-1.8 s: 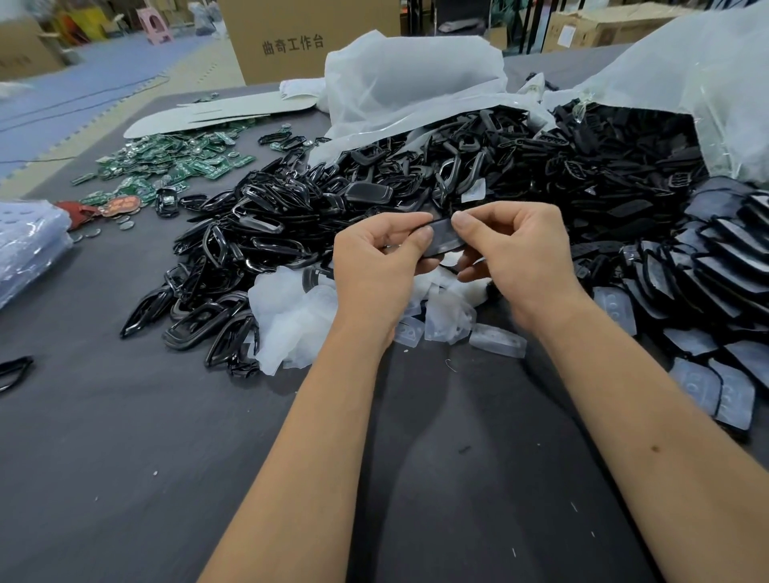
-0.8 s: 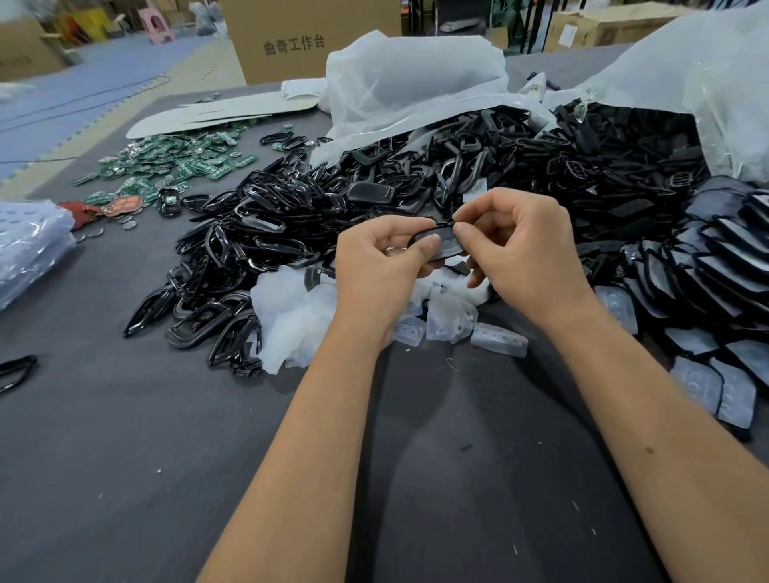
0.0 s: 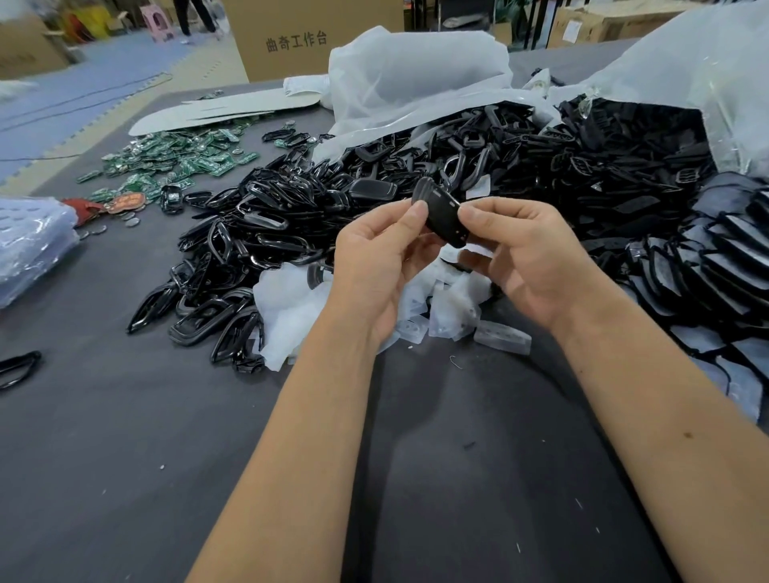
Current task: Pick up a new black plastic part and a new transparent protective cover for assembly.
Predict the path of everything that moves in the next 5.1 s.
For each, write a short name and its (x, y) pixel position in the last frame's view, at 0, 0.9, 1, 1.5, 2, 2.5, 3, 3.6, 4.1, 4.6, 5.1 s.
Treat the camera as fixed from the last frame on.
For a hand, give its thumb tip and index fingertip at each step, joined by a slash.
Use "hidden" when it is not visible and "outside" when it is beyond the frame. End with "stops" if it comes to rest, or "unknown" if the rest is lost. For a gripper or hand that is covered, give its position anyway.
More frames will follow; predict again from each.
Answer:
black key fob shell with translucent cover: (441, 213) (446, 231) (448, 231) (431, 235) (443, 219) (433, 215) (427, 217) (417, 223) (457, 210) (447, 225) (446, 227)
left hand: (423, 216)/(437, 213) (430, 220)/(442, 229) (430, 221)/(440, 222) (407, 214)/(416, 237) (421, 225)/(430, 210) (416, 218)/(428, 215) (407, 222)/(422, 225) (404, 224)/(413, 227) (423, 210)/(423, 214) (429, 228)/(431, 222) (427, 239)/(433, 225)
right hand: (457, 219)/(449, 216) (458, 226)/(458, 200) (462, 225)/(459, 197) (441, 226)/(437, 231) (449, 225)/(468, 202) (453, 230)/(451, 210) (445, 238)/(446, 219) (433, 255)/(426, 217) (458, 213)/(456, 214) (443, 227)/(444, 220) (442, 230)/(447, 214)

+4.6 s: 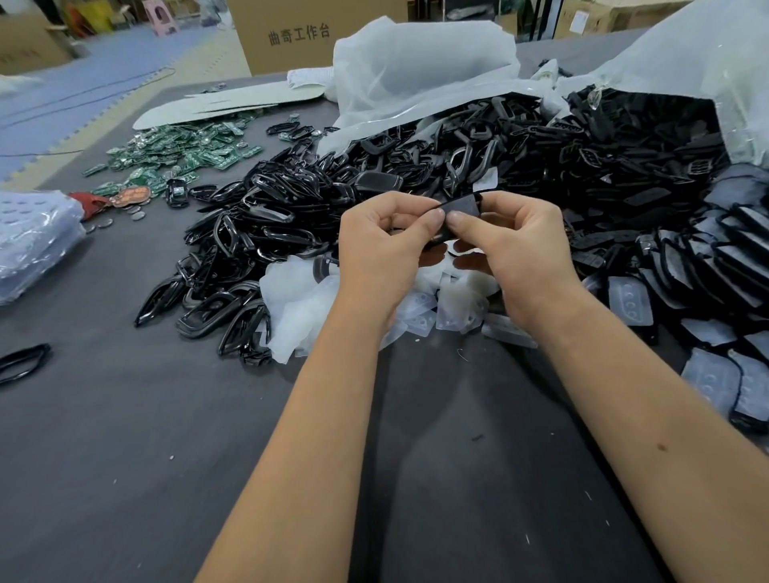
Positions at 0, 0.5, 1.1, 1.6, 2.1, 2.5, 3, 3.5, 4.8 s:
black key fob shell with translucent cover: (454, 218) (453, 219) (454, 220) (452, 222) (454, 223) (432, 226) (436, 204) (435, 213) (706, 153)
left hand: (436, 220)/(438, 214) (434, 231)/(440, 217) (436, 226)/(446, 214) (433, 229)/(439, 218) (441, 231)/(445, 218) (411, 233)/(421, 222) (420, 207)/(426, 200) (414, 211)/(431, 216) (655, 173)/(662, 180)
right hand: (451, 220)/(451, 212) (449, 222)/(454, 206) (474, 206)/(458, 207) (462, 217)/(455, 206) (471, 214)/(456, 207) (440, 252)/(427, 219) (455, 213)/(437, 212) (453, 228)/(450, 203) (748, 187)/(663, 161)

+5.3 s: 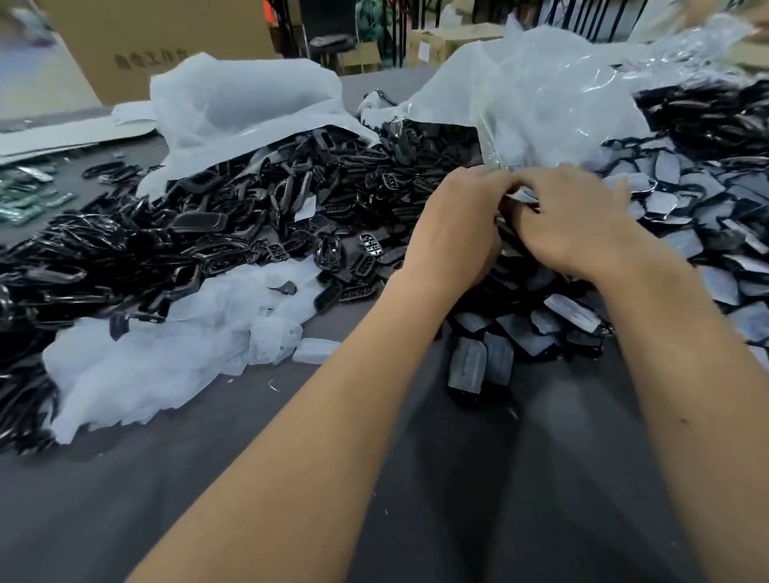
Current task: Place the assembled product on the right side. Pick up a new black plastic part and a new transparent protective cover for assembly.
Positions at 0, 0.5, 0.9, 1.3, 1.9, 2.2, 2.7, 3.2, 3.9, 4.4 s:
black plastic key fob frame: hidden hidden (241, 217) (183, 273) (205, 273) (224, 267) (230, 277) (223, 270) (164, 262) (174, 263)
black plastic button panel: hidden hidden (315, 196) (237, 260) (236, 262) (233, 264) (233, 277) (225, 270) (168, 261) (178, 262)
left hand: (474, 220)/(511, 198) (307, 250)/(319, 220) (247, 216)/(249, 221) (198, 279)/(174, 252) (197, 279)/(190, 264) (207, 289)/(207, 259) (204, 294)/(220, 263) (214, 282)/(203, 264) (169, 270)/(151, 257) (174, 271)/(156, 258)
right hand: (515, 199)/(499, 200) (380, 245)/(368, 232) (324, 192)/(312, 202) (247, 264)/(256, 255) (248, 260)/(253, 257) (245, 259)/(252, 255) (240, 262)/(245, 259) (230, 267)/(251, 258) (220, 371)/(198, 336) (190, 283)/(201, 277)

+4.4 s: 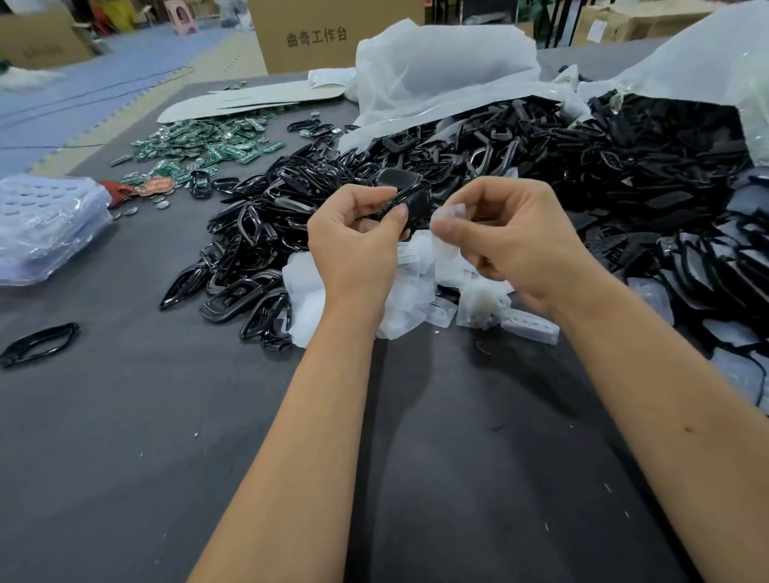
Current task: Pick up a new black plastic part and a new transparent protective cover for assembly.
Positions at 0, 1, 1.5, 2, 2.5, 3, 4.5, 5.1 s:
black plastic key fob frame: (406, 208) (447, 211) (448, 221) (451, 229) stops
black plastic button panel: (410, 208) (452, 212) (453, 220) (454, 229) stops
translucent protective cover: (448, 234) (500, 184) (456, 214) (454, 227) stops
left hand: (401, 216)/(395, 200) (441, 217)/(446, 198) (444, 216)/(448, 206) (428, 210)/(460, 203) (445, 228)/(458, 206) (444, 231)/(459, 206) (450, 234)/(459, 209) (450, 230)/(457, 211)
right hand: (434, 227)/(446, 223) (522, 163)/(507, 181) (472, 215)/(466, 209) (470, 220)/(481, 226) (472, 216)/(483, 226) (469, 218)/(487, 229) (480, 212)/(472, 211) (475, 215)/(470, 219)

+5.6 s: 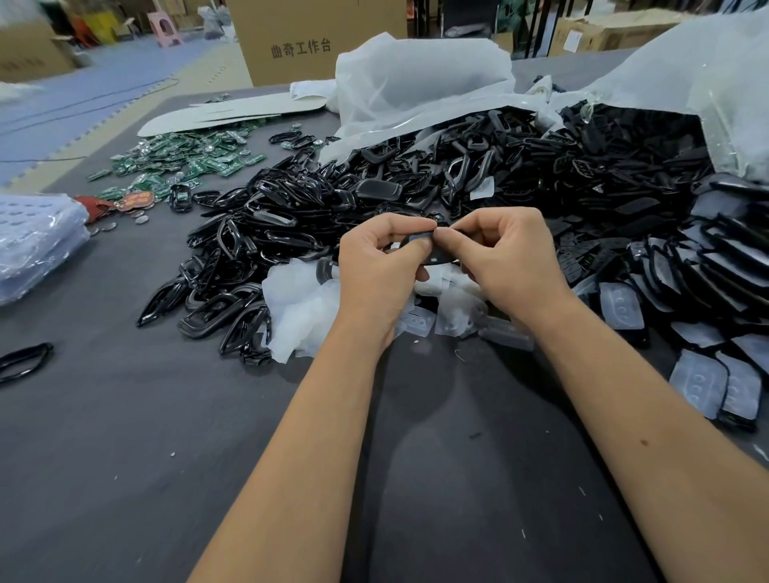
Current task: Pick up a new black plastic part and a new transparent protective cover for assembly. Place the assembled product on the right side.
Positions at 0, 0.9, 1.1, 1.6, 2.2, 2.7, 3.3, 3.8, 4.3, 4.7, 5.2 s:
black plastic key fob frame: (435, 245) (428, 207) (429, 208) (422, 214) (447, 224) (576, 202) outside hidden hidden hidden hidden
black plastic button panel: (436, 245) (429, 208) (431, 210) (425, 215) (450, 225) (577, 202) hidden hidden hidden hidden hidden
translucent protective cover: (435, 245) hidden hidden hidden hidden hidden outside hidden hidden hidden hidden
left hand: (428, 245)/(438, 227) (402, 204)/(423, 213) (415, 216)/(420, 211) (407, 218)/(419, 215) (429, 226)/(444, 225) (542, 222)/(566, 206) (733, 232)/(768, 220) (492, 211)/(493, 199) (452, 216)/(460, 208) (431, 207)/(425, 219) (399, 228)/(408, 215)
right hand: (435, 228)/(443, 244) (443, 217)/(438, 224) (447, 212)/(434, 229) (444, 231)/(441, 204) (469, 224)/(457, 193) (599, 209)/(585, 187) outside (551, 244)/(518, 233) (524, 227)/(508, 219) (533, 192)/(525, 188) (501, 225)/(472, 203)

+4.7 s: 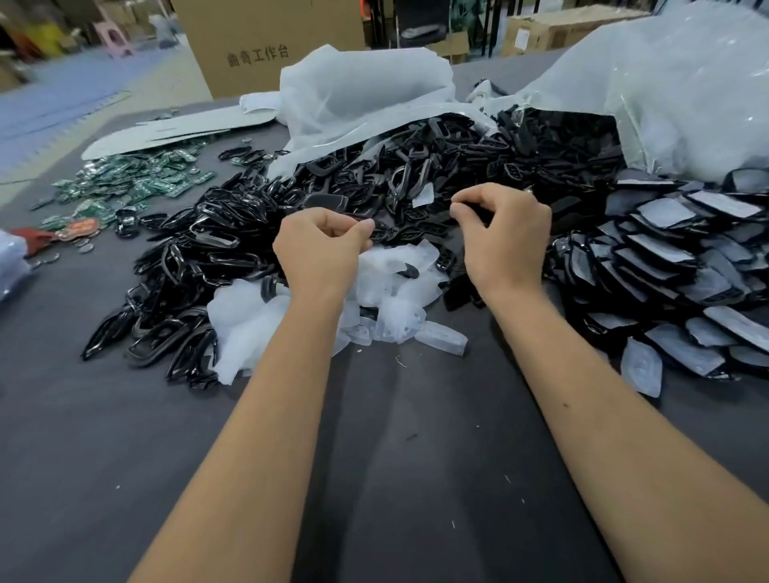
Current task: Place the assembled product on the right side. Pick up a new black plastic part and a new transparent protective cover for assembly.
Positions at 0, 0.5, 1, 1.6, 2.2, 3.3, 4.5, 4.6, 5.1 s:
black plastic key fob frame: hidden (349, 234) (318, 253) (321, 257) (356, 246) (362, 253) (366, 253) (368, 253) (357, 249)
black plastic button panel: hidden hidden (401, 233) (383, 238) (378, 244) (367, 253) (371, 253) (372, 253) (363, 248)
left hand: (367, 220)/(362, 232) (343, 240)/(352, 227) (314, 248)/(303, 278) (331, 256)/(330, 250) (348, 244)/(359, 238) (334, 253)/(361, 238) (359, 258)/(370, 242) (360, 257)/(370, 242) (352, 254)/(354, 237)
right hand: (460, 200)/(454, 197) (434, 232)/(407, 213) (394, 240)/(392, 228) (400, 245)/(389, 229) (386, 243)/(388, 238) (373, 251)/(387, 252) (379, 256)/(387, 247) (385, 256)/(387, 247) (377, 247)/(393, 237)

